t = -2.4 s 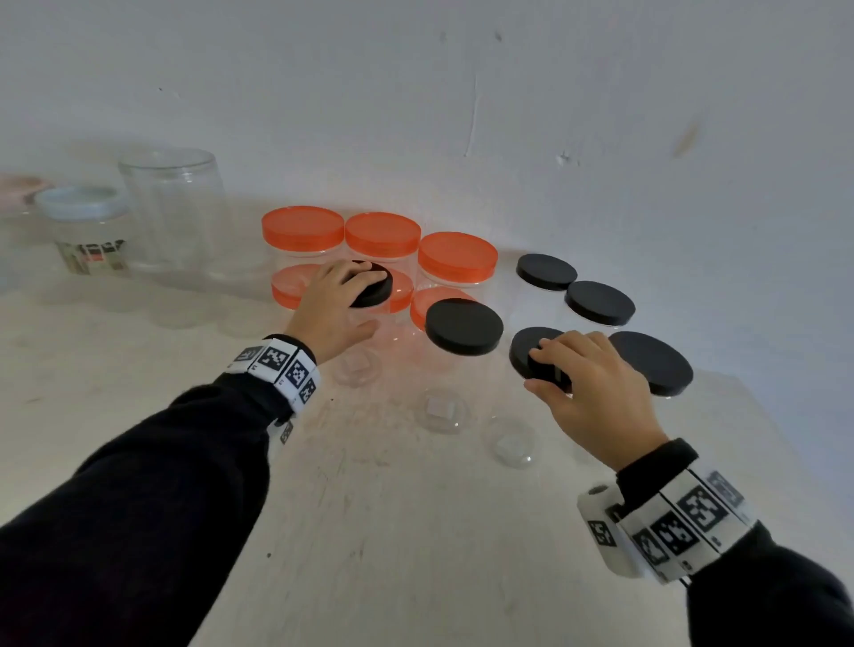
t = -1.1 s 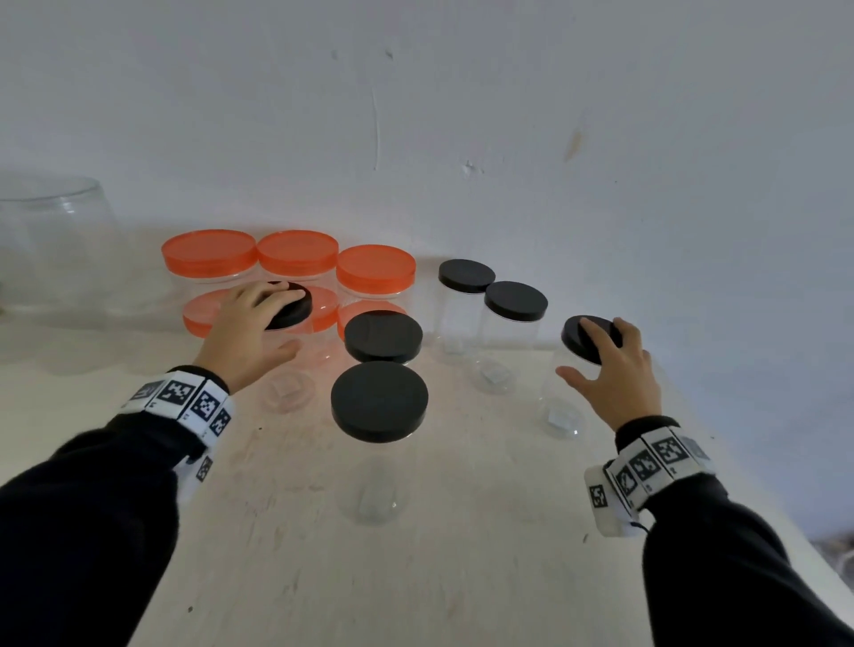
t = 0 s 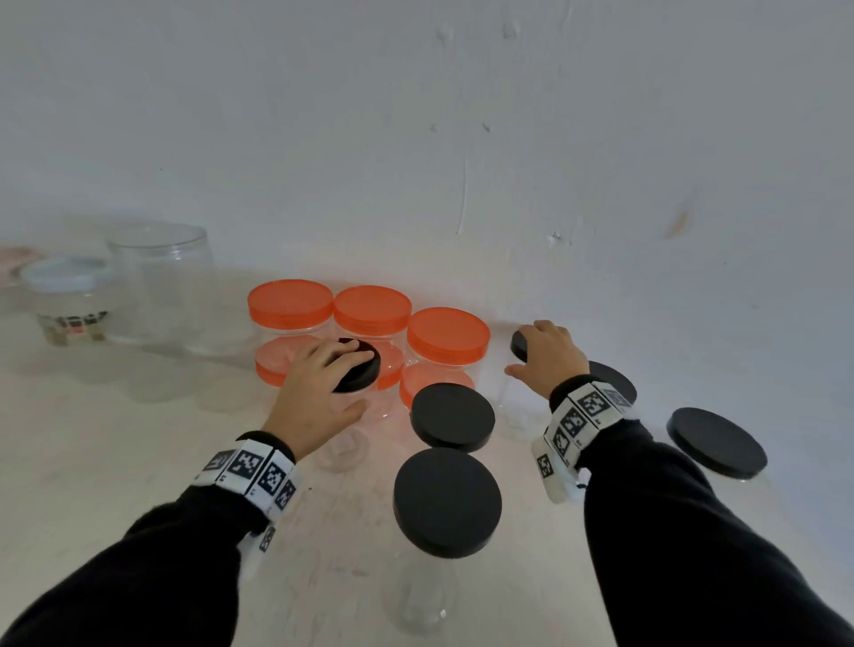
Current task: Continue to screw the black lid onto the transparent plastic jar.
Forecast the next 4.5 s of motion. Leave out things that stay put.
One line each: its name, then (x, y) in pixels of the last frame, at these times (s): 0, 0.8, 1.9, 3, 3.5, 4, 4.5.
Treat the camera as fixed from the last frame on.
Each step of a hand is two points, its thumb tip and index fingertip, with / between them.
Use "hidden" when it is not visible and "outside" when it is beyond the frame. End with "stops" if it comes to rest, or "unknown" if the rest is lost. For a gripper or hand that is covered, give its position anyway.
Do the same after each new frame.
clear plastic jar with black lid: (435, 550) (435, 550) (435, 550) (435, 550) (433, 558) (456, 568) (591, 474)
clear plastic jar with black lid: (526, 378) (503, 386) (510, 395) stops
clear plastic jar with black lid: (600, 404) (600, 404) (571, 416) (567, 402) stops
right hand: (508, 365)/(520, 342) (494, 371)/(499, 349) (562, 401)/(577, 360) (504, 380)/(514, 347) (429, 493)/(437, 442) (435, 578)/(438, 495) (584, 476)/(592, 424)

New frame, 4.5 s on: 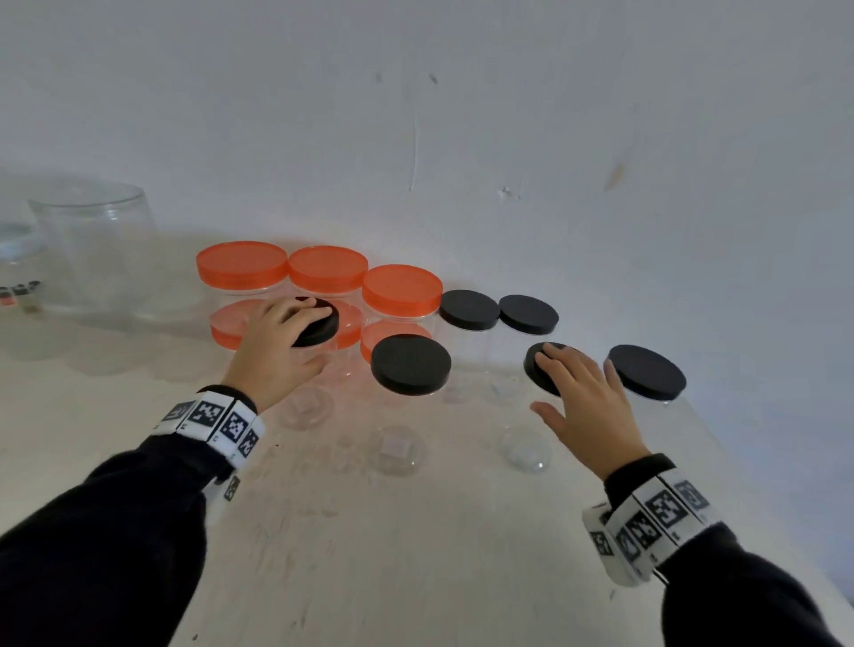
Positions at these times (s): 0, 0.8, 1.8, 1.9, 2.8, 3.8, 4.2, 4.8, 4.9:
clear plastic jar with black lid: (310, 362) (310, 362) (391, 395) (411, 394) (441, 387) stops
clear plastic jar with black lid: (403, 404) (403, 404) (498, 435) (517, 444) (541, 473) stops
clear plastic jar with black lid: (539, 407) (562, 382) (562, 382) (562, 382) (562, 382) (562, 382) (556, 378) (573, 361) (572, 358)
clear plastic jar with black lid: (627, 404) (627, 404) (627, 404) (627, 404) (627, 404) (665, 415) (678, 407) stops
left hand: (327, 357)/(324, 311) (329, 358)/(327, 310) (417, 392)/(419, 343) (435, 391)/(438, 343) (465, 382)/(467, 336) stops
right hand: (534, 410)/(540, 363) (497, 373)/(510, 346) (489, 440)/(486, 383) (511, 449)/(506, 392) (592, 361)/(597, 327) (634, 389)/(649, 348) (545, 370)/(558, 322) (569, 352)/(585, 319) (567, 346)/(586, 317)

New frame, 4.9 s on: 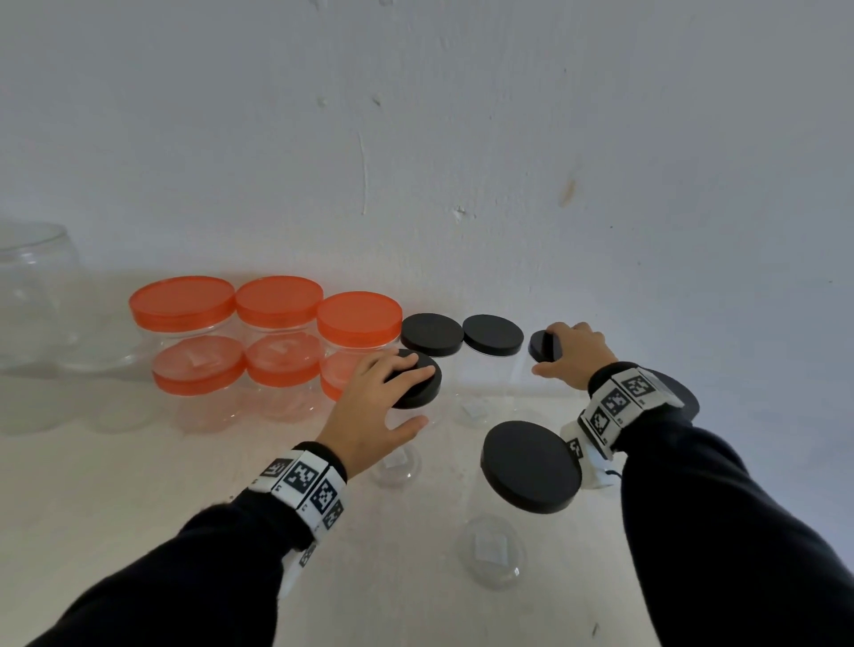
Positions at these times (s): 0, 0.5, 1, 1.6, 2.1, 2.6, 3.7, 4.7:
clear plastic jar with black lid: (404, 420) (403, 419) (403, 419) (402, 419) (420, 425) (426, 422) (430, 418) (432, 417)
clear plastic jar with black lid: (512, 508) (512, 508) (512, 508) (512, 508) (505, 481) (495, 429) (495, 416) (495, 416)
clear plastic jar with black lid: (646, 422) (646, 422) (646, 422) (646, 422) (646, 422) (646, 422) (646, 422) (570, 428)
left hand: (426, 412)/(430, 365) (426, 412)/(428, 365) (427, 413)/(430, 365) (418, 440)/(427, 363) (427, 445)/(445, 368) (439, 439)/(453, 364) stops
right hand: (533, 366)/(550, 333) (528, 353)/(538, 324) (529, 356)/(535, 325) (522, 375)/(519, 342) (506, 491)/(499, 403) (497, 438)/(502, 383) (527, 391)/(548, 348) (571, 426)/(582, 374)

